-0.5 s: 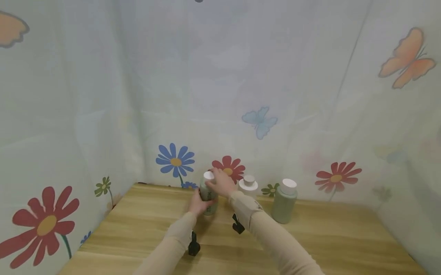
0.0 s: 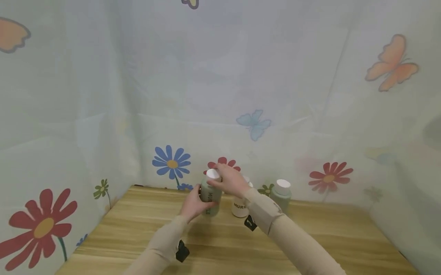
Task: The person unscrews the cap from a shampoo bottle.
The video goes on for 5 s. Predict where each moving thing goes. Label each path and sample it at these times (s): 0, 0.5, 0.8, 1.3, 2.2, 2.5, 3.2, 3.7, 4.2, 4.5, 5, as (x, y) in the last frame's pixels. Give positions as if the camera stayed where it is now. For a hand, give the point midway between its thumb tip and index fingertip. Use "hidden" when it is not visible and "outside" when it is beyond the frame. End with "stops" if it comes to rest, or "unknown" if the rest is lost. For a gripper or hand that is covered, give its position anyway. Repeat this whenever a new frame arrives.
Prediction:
green shampoo bottle: (211, 196) (226, 228) (228, 244) (229, 249) (231, 250) stops
white screw cap: (214, 175) (233, 203) (242, 223) (244, 234) (246, 234) (248, 238) stops
left hand: (208, 192) (225, 222) (226, 242) (227, 247) (229, 249) stops
right hand: (206, 176) (225, 205) (230, 222) (234, 233) (237, 230) (240, 235) (239, 233) (241, 240) (240, 233) stops

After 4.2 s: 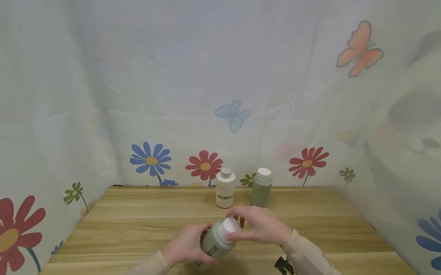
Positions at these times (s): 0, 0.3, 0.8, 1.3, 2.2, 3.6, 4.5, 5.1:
right hand: (222, 225) (223, 229) (221, 227) (222, 231) (221, 229) (222, 227) (222, 227) (223, 235)

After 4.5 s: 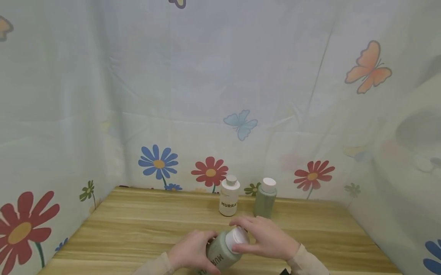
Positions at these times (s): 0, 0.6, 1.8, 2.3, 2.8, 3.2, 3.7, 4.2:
green shampoo bottle: (221, 251) (220, 254) (223, 253) (225, 252) (224, 253) (222, 253) (215, 252) (191, 251)
white screw cap: (237, 238) (237, 242) (240, 237) (242, 240) (243, 239) (241, 241) (238, 239) (224, 242)
left hand: (217, 253) (216, 254) (220, 253) (220, 252) (220, 253) (218, 254) (212, 252) (189, 249)
right hand: (226, 233) (227, 241) (232, 232) (233, 239) (233, 235) (233, 240) (230, 238) (218, 241)

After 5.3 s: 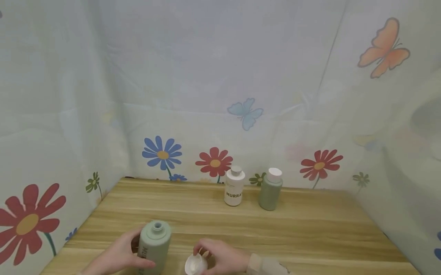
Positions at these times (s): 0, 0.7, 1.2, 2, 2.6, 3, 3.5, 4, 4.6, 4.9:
green shampoo bottle: (154, 247) hidden hidden (141, 252) stops
white screw cap: (196, 265) (189, 263) (176, 260) stops
right hand: (194, 262) (187, 260) (176, 257) (193, 237) (233, 200) (239, 184) (237, 172) (229, 170) (230, 167) (235, 171)

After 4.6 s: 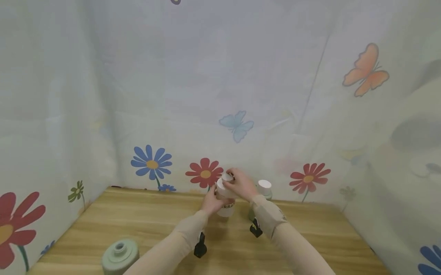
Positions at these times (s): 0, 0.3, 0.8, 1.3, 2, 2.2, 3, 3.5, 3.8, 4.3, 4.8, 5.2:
white shampoo bottle: (225, 198) (228, 202) (225, 251) (223, 261) (221, 270) (222, 269) (221, 270) (220, 271) (220, 269) (220, 272) stops
small grey-white screw cap: (227, 177) (233, 182) (238, 230) (237, 242) (235, 258) stops
left hand: (222, 189) (227, 194) (227, 243) (224, 259) (219, 267) (221, 266) (220, 268) (219, 269) (218, 270) stops
right hand: (220, 177) (224, 181) (226, 226) (226, 242) (225, 263) (225, 257) (227, 257) (226, 257) (227, 252) (226, 258) (227, 259) (225, 251)

